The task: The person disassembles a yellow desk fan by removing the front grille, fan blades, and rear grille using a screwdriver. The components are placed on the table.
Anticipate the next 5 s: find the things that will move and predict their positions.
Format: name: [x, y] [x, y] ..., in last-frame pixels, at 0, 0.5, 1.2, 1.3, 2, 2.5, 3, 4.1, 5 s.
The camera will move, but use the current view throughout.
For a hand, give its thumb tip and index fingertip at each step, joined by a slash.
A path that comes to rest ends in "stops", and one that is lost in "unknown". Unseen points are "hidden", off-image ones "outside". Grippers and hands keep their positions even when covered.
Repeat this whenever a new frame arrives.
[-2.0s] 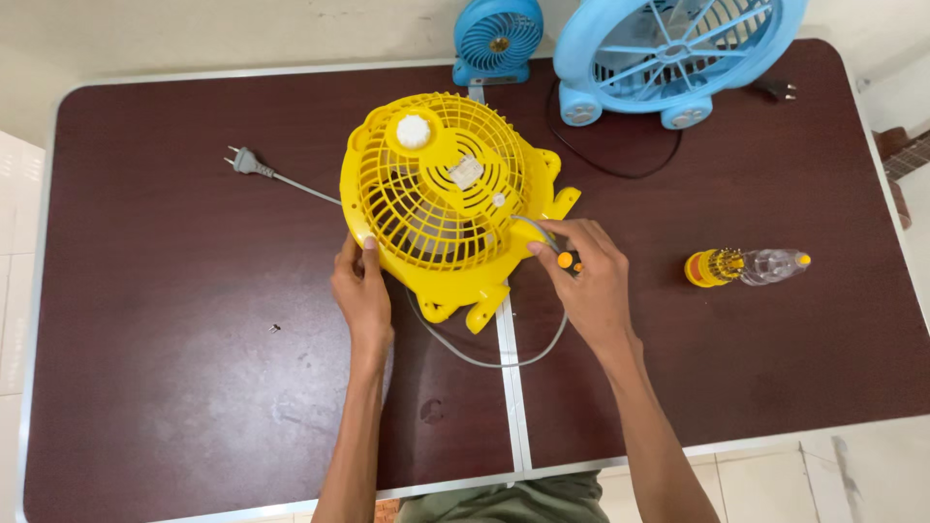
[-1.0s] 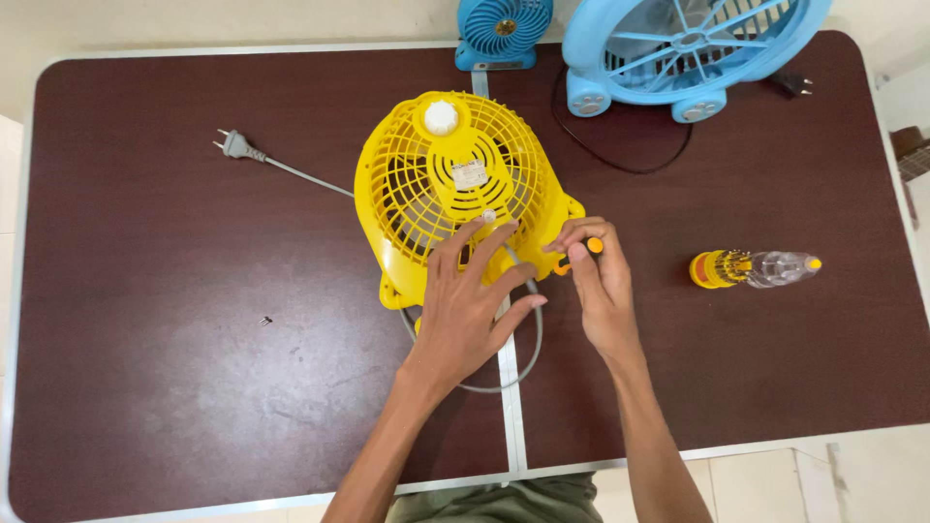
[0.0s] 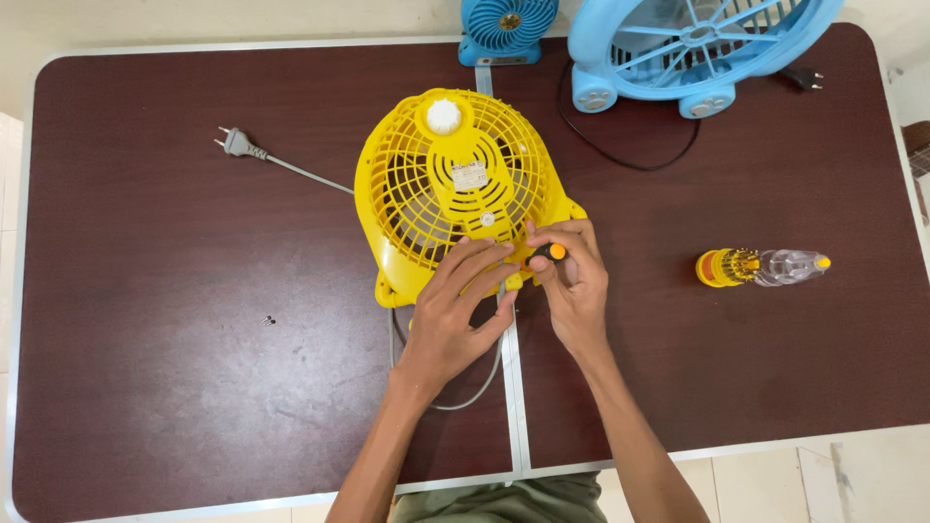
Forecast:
black and orange screwdriver: [548, 254] [541, 260] [535, 262] [536, 264] [533, 263] [531, 262] hidden [536, 262] [531, 270]
left hand: [512, 299]/[514, 267] [513, 294]/[515, 263] [541, 276]/[540, 245] [539, 276]/[540, 249] [555, 279]/[557, 237] [558, 268]/[531, 255] [538, 272]/[538, 250] [552, 272]/[548, 244] [542, 281]/[536, 257]
right hand: [533, 257]/[531, 240] [519, 263]/[525, 233] [538, 274]/[550, 246] [539, 275]/[551, 250] [539, 276]/[560, 241] [533, 284]/[539, 250] [534, 272]/[544, 253] [537, 277]/[543, 248] [536, 281]/[540, 253]

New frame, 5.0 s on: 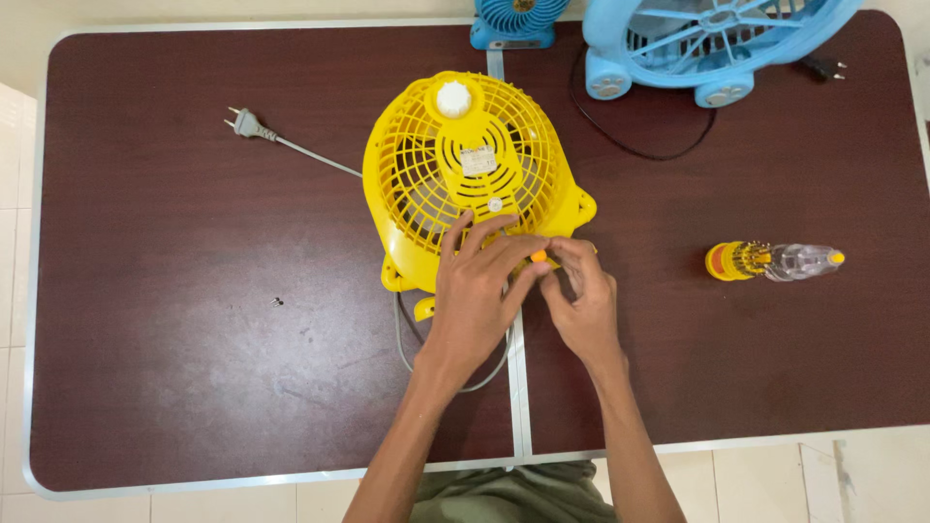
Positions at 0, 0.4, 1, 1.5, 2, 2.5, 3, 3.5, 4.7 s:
black and orange screwdriver: [536, 257] [538, 254] [541, 250] [536, 251] [543, 248] [541, 251] [535, 244] [542, 242] [599, 267]
left hand: [546, 269]/[541, 244] [544, 272]/[546, 233] [546, 265]/[543, 236] [545, 266]/[543, 236] [548, 267]/[537, 237] [539, 261]/[544, 229] [545, 252]/[533, 230] [544, 260]/[534, 223] [561, 288]/[569, 242]
right hand: [541, 269]/[546, 240] [542, 264]/[554, 233] [544, 265]/[558, 229] [542, 264]/[553, 230] [539, 264]/[553, 231] [536, 262]/[551, 233] [540, 261]/[543, 230] [543, 256]/[546, 226] [577, 269]/[578, 236]

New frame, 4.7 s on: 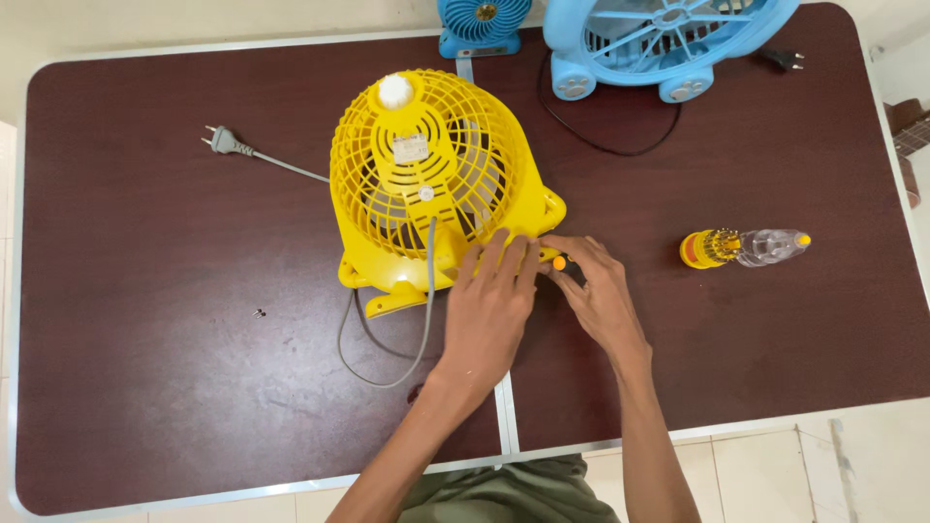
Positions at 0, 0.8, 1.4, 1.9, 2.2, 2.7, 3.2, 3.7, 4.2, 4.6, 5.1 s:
yellow desk fan body: [433, 182] [426, 177] [425, 166] [428, 163] [426, 167] [393, 181] [404, 187] [462, 189] [482, 196] [475, 207] [465, 205]
yellow front grille with blue marks: hidden hidden [551, 207] [554, 209] [558, 192] [534, 175] [546, 154] [640, 176] [740, 177] [704, 182] [625, 178]
black and orange screwdriver: [568, 267] [559, 268] [571, 253] [585, 255] [596, 256] [632, 272] [681, 285] [828, 337] outside [889, 382] [825, 344]
yellow screwdriver bit holder: [708, 248] [708, 248] [708, 248] [708, 248] [708, 248] [708, 248] [708, 248] [708, 248] [708, 248] [708, 248] [726, 258]
left hand: [530, 290]/[533, 244] [512, 277]/[522, 238] [516, 266]/[512, 236] [500, 271]/[495, 240] [494, 285]/[488, 253] [450, 304]/[435, 270] [467, 310]/[454, 274] [542, 310]/[541, 278] [566, 306]/[572, 284] [564, 305]/[565, 283] [567, 289]/[538, 255]
right hand: [547, 271]/[545, 239] [531, 269]/[545, 251] [544, 257]/[552, 240] [560, 251]/[563, 237] [570, 250]/[574, 234] [605, 254]/[611, 231] [652, 261]/[663, 238] [802, 303]/[824, 273] [924, 354]/outside [883, 346]/[913, 322] [810, 315]/[810, 284]

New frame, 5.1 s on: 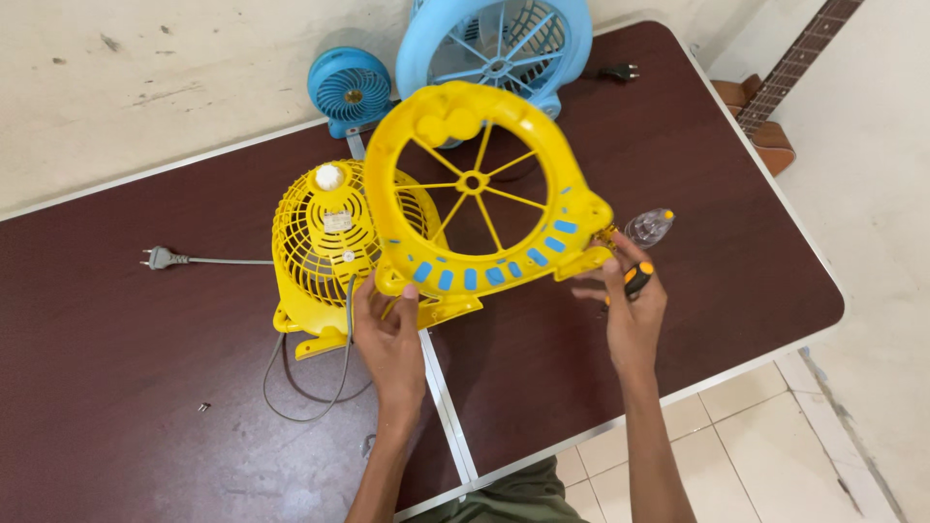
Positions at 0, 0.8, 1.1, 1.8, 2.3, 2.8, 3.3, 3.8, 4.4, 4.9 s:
yellow desk fan body: [349, 250] [349, 250] [349, 250] [349, 250] [349, 250] [349, 250] [349, 250] [330, 254] [345, 247] [357, 222]
yellow front grille with blue marks: [477, 196] [508, 218] [549, 230] [619, 231] [641, 228] [638, 216] stops
black and orange screwdriver: [634, 282] [648, 263] [679, 268] [754, 279] [775, 286] [688, 260] [479, 272] [427, 278] [447, 260] [456, 253]
yellow screwdriver bit holder: [608, 238] [628, 248] [655, 252] [735, 261] [756, 260] [748, 243] stops
clear plastic cover with yellow tip: [648, 228] [659, 233] [673, 226] [731, 228] [752, 228] [748, 208] stops
left hand: [412, 291]/[386, 271] [445, 287]/[425, 263] [484, 286]/[468, 262] [554, 271]/[538, 249] [580, 268]/[555, 240] [541, 251]/[526, 219] [402, 296]/[383, 266] [339, 323]/[317, 296] [321, 321]/[303, 294] [347, 331]/[321, 307]
right hand: [611, 262]/[611, 238] [623, 253]/[657, 229] [654, 256]/[689, 235] [730, 264]/[771, 253] [746, 267]/[817, 264] [659, 248]/[693, 232] [457, 271]/[467, 251] [411, 280]/[425, 259] [421, 270]/[427, 272] [424, 264]/[426, 246]

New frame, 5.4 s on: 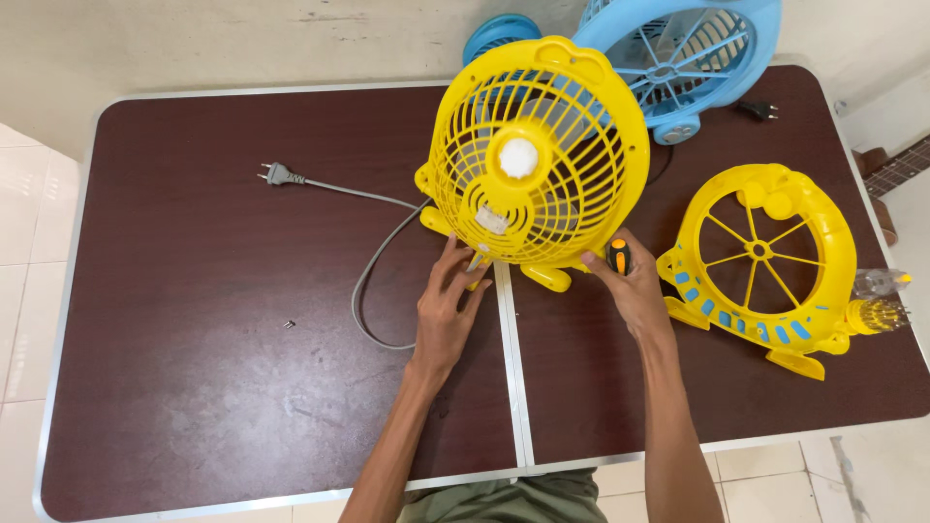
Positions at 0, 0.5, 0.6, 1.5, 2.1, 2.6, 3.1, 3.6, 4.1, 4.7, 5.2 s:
yellow desk fan body: [532, 163] [512, 207] [514, 207] [499, 218] [479, 218] [470, 230] [470, 231] [467, 235] [469, 229] [431, 200] [415, 181]
black and orange screwdriver: [619, 257] [617, 264] [615, 267] [628, 288] [546, 322] [525, 343] [631, 250] [623, 246] [630, 243] [610, 263] [577, 234]
left hand: [485, 285]/[483, 272] [468, 290]/[465, 282] [461, 288]/[456, 275] [477, 294]/[402, 214] [338, 272]/[376, 224] [362, 262]/[384, 251] [358, 254]/[374, 241] [366, 251]/[348, 221] [544, 337]/[542, 295] [493, 282]/[513, 253] [482, 251]/[496, 223]
right hand: [583, 254]/[588, 245] [583, 265]/[588, 239] [584, 263]/[590, 242] [590, 275]/[599, 259] [549, 307]/[525, 289] [507, 327]/[493, 312] [603, 231]/[609, 225] [594, 240]/[601, 240] [601, 245]/[605, 237] [587, 262]/[590, 247] [567, 229]/[571, 214]

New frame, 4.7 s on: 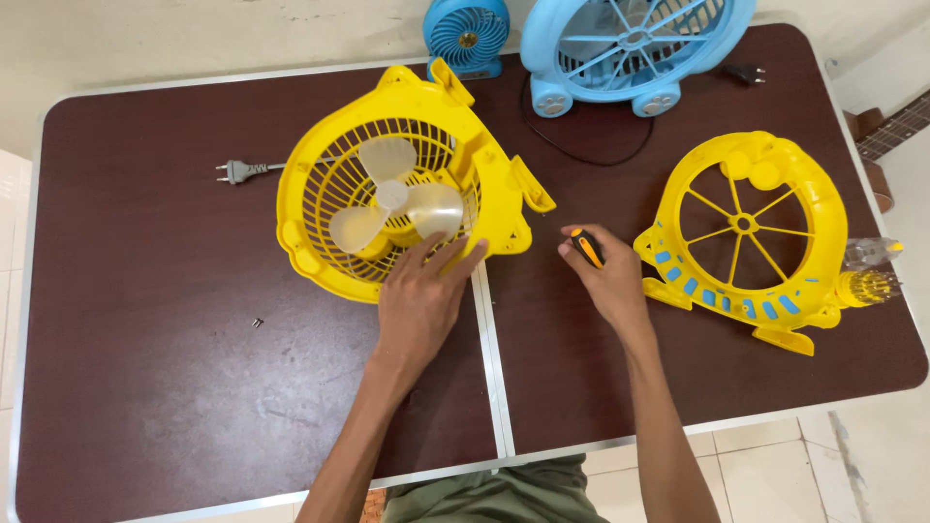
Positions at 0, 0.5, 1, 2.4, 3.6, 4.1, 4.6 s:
yellow desk fan body: [400, 190] [383, 170] [378, 161] [372, 171] stops
black and orange screwdriver: [587, 248] [553, 218] [525, 230] [496, 262] [304, 350] [373, 323] [453, 297]
left hand: [462, 274]/[480, 244] [451, 243]/[462, 213] [444, 239]/[454, 211] [442, 269]/[443, 249] [212, 362]/[207, 355] [292, 342]/[280, 330] [405, 338]/[394, 318]
right hand: [563, 248]/[566, 233] [543, 214]/[546, 198] [505, 220]/[512, 217] [460, 258]/[456, 251] [269, 356]/[265, 340] [341, 327]/[340, 314] [426, 292]/[428, 281]

